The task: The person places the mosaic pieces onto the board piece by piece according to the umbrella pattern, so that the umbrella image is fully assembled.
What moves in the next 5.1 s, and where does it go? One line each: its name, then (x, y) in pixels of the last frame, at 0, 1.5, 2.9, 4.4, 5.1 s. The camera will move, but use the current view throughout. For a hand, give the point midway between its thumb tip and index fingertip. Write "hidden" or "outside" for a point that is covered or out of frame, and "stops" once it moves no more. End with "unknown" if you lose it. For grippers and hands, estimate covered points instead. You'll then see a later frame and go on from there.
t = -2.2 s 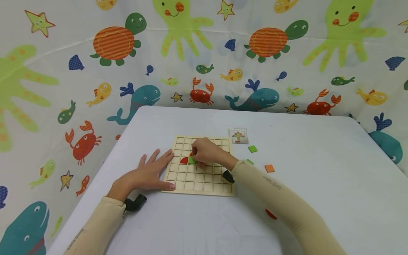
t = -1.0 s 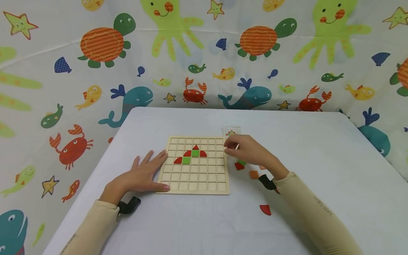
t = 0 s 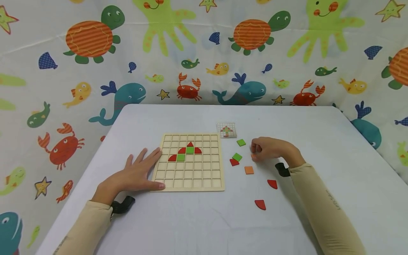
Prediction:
orange square tile: (257, 159) (193, 150) (191, 160) stops
green square tile: (241, 142) (241, 142) (241, 142) (241, 143) (225, 136)
right hand: (249, 157) (189, 150) (193, 151) (240, 143) (224, 135)

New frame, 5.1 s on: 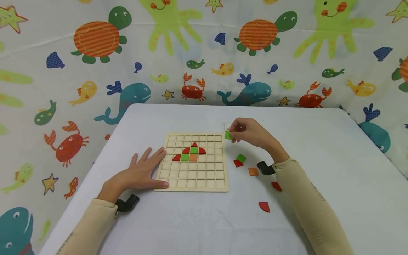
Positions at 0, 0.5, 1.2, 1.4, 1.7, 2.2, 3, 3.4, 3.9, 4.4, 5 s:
green square tile: (228, 135) (211, 140) (202, 156) stops
red quarter-circle tile: (238, 164) (238, 164) (238, 164) (238, 164) (238, 164) (238, 164) (238, 164) (238, 164) (235, 163) (231, 151) (220, 140)
right hand: (227, 134) (209, 139) (200, 154) (199, 155) (198, 156) (199, 151) (227, 153) (235, 165) (231, 166) (228, 152) (215, 140)

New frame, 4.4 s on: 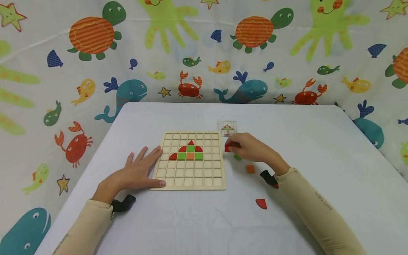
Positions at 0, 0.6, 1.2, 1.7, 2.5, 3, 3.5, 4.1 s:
red quarter-circle tile: (228, 148) (216, 137) (209, 149) (206, 155) stops
right hand: (224, 150) (212, 137) (207, 148) (203, 155) (218, 141) (235, 145) (237, 156) (234, 158)

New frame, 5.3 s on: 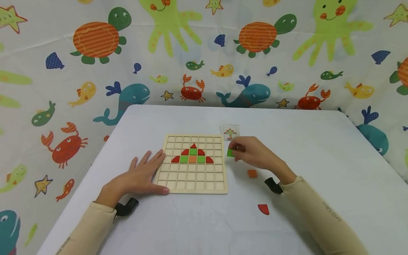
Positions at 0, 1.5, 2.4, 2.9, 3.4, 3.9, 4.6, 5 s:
green square tile: (231, 152) (192, 167) stops
orange square tile: (252, 174) (252, 174) (252, 174) (252, 174) (252, 174) (252, 174) (250, 168) (250, 162)
right hand: (226, 153) (187, 164) (190, 170) (202, 164) (231, 167) (244, 174) (244, 169) (245, 164)

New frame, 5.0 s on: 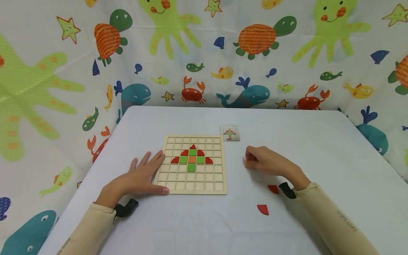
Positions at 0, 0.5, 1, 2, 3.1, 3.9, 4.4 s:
orange square tile: (249, 162) (223, 158) (199, 167) (190, 176) stops
red quarter-circle tile: (273, 189) (273, 189) (273, 189) (273, 189) (273, 189) (266, 180) (253, 170)
right hand: (244, 164) (220, 158) (195, 167) (187, 176) (248, 174) (264, 183) (249, 172)

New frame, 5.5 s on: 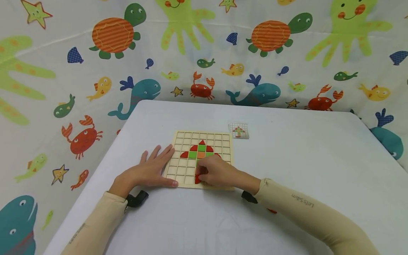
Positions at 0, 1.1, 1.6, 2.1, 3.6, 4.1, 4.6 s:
red quarter-circle tile: (272, 211) (272, 211) (272, 211) (272, 211) (261, 194) (244, 179) (220, 174)
right hand: (196, 179) (192, 183) (192, 182) (214, 174) (257, 198) (235, 183) (213, 174)

